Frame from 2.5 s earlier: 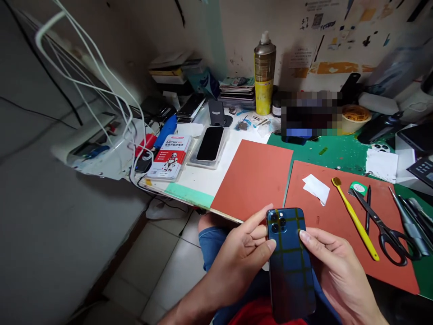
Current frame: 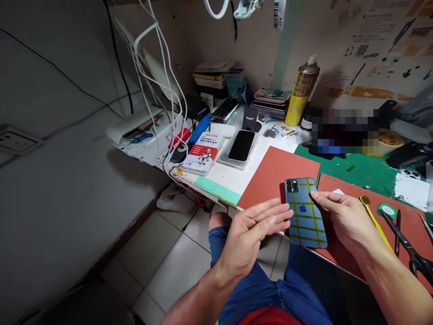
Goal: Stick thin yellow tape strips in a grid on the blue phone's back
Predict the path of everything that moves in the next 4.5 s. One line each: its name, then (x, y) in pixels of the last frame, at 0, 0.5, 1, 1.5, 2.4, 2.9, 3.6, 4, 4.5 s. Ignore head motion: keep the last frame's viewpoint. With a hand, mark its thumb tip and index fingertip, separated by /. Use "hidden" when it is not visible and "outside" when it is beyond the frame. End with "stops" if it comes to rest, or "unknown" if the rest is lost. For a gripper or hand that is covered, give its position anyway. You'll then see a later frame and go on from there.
blue phone with yellow tape grid: (305, 212) (312, 227) (325, 237) (302, 233) (287, 231) (290, 247) (305, 272) (302, 269) (307, 260)
left hand: (279, 215)/(282, 201) (257, 201)/(266, 215) (279, 207)/(274, 200) (284, 195)/(284, 208) (263, 190)/(294, 185) (263, 201)/(299, 199) (290, 220)/(306, 212) (289, 216)/(297, 212) (284, 218)/(305, 217)
right hand: (312, 193)/(305, 196) (322, 206)/(313, 207) (303, 208)/(296, 213) (297, 213)/(278, 221) (311, 235)/(288, 225) (325, 247)/(318, 242) (305, 233)/(295, 222) (308, 224)/(293, 220) (318, 231)/(303, 222)

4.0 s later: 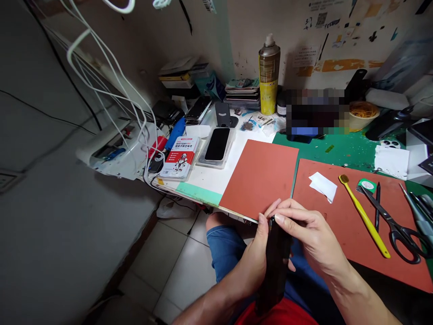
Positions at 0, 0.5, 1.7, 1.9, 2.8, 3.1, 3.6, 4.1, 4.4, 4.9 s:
blue phone with yellow tape grid: (275, 262) (278, 252) (279, 253) (281, 255) (272, 234) (273, 231) (269, 211) (272, 204) stops
left hand: (262, 211)/(277, 203) (255, 213)/(281, 207) (260, 219)/(277, 207) (260, 213)/(276, 203) (250, 194)/(264, 187) (252, 192)/(268, 184) (247, 178)/(260, 168) (248, 174)/(260, 167) (242, 173)/(258, 164) (240, 174)/(255, 162)
right hand: (274, 217)/(263, 214) (285, 222)/(273, 215) (299, 228)/(288, 219) (302, 223)/(287, 216) (293, 240)/(287, 244) (291, 240)/(285, 252) (296, 239)/(289, 251) (286, 238)/(283, 248) (280, 238)/(279, 237) (271, 240)/(274, 224)

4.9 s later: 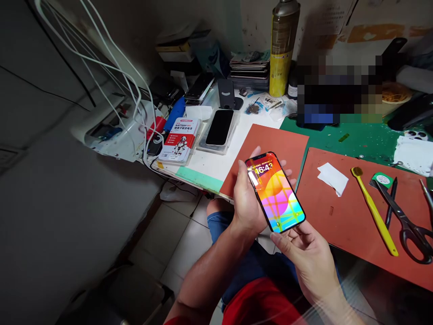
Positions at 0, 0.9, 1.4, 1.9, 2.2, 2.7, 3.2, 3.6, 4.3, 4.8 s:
blue phone with yellow tape grid: (274, 192) (276, 194) (283, 191) (277, 183) (279, 179) (283, 180) (312, 164) (314, 163) stops
left hand: (242, 160)/(260, 148) (247, 158)/(269, 144) (256, 169)/(300, 172) (258, 171)/(296, 171) (261, 165)/(296, 167) (263, 166)/(308, 176) (273, 145)/(340, 143) (280, 145)/(332, 132) (284, 141)/(340, 136) (287, 144)/(331, 131)
right hand: (272, 232)/(276, 215) (295, 226)/(283, 225) (298, 224)/(284, 221) (317, 234)/(307, 235) (310, 250)/(296, 242) (305, 248)/(296, 246) (320, 262)/(300, 259) (343, 253)/(328, 234) (334, 241)/(322, 218) (318, 228)/(320, 190)

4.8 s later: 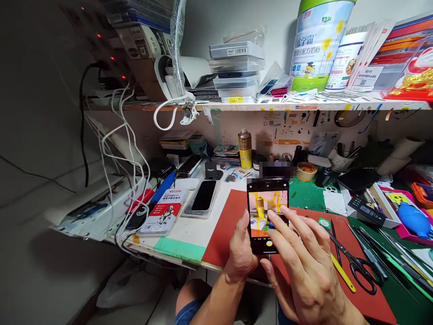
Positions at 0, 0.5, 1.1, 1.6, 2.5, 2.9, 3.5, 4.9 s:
left hand: (250, 209)/(273, 198) (251, 209)/(280, 204) (250, 209)/(272, 200) (251, 208)/(275, 199) (252, 208)/(281, 207) (252, 208)/(281, 207) (252, 207)/(295, 214) (251, 205)/(291, 208)
right hand: (270, 257)/(265, 233) (268, 257)/(256, 233) (272, 254)/(263, 231) (276, 255)/(266, 235) (289, 261)/(277, 253) (291, 265)/(278, 255) (280, 284)/(270, 274) (282, 291)/(271, 276)

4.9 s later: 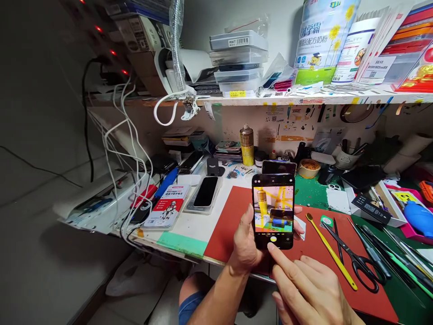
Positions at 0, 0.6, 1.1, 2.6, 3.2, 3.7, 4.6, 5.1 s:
blue phone with yellow tape grid: (273, 211) (274, 211) (274, 211) (271, 210) (272, 210) (268, 217) (268, 219) (269, 221)
left hand: (252, 202)/(292, 205) (254, 202)/(293, 209) (254, 201)/(289, 205) (252, 201)/(284, 198) (253, 200)/(290, 202) (252, 205)/(284, 208) (251, 209)/(284, 214) (252, 209)/(284, 216)
right hand: (282, 287)/(271, 272) (280, 283)/(272, 265) (281, 283)/(273, 267) (292, 277)/(281, 261) (292, 287)/(280, 279) (311, 269)/(301, 256) (293, 289)/(280, 280) (284, 281)/(272, 270)

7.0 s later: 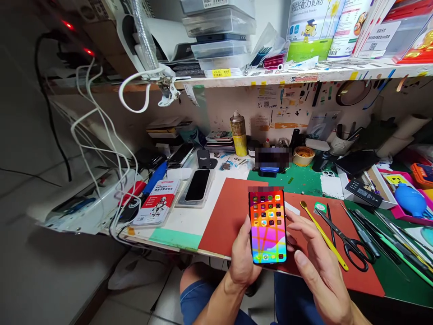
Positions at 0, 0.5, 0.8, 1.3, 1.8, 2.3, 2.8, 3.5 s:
blue phone with yellow tape grid: (267, 226) (267, 234) (262, 235) (263, 243) (265, 253) (265, 258) (268, 260) (269, 265)
left hand: (251, 215)/(277, 214) (248, 222)/(281, 220) (252, 229)/(268, 219) (245, 233)/(252, 227) (245, 234)/(254, 234) (251, 219)/(253, 231) (255, 226)/(256, 228) (253, 233)/(257, 228)
right hand: (296, 252)/(287, 229) (296, 242)/(292, 222) (282, 247)/(282, 225) (277, 235)/(264, 226) (280, 245)/(265, 234) (284, 256)/(272, 239) (284, 254)/(272, 239) (286, 259)/(273, 243)

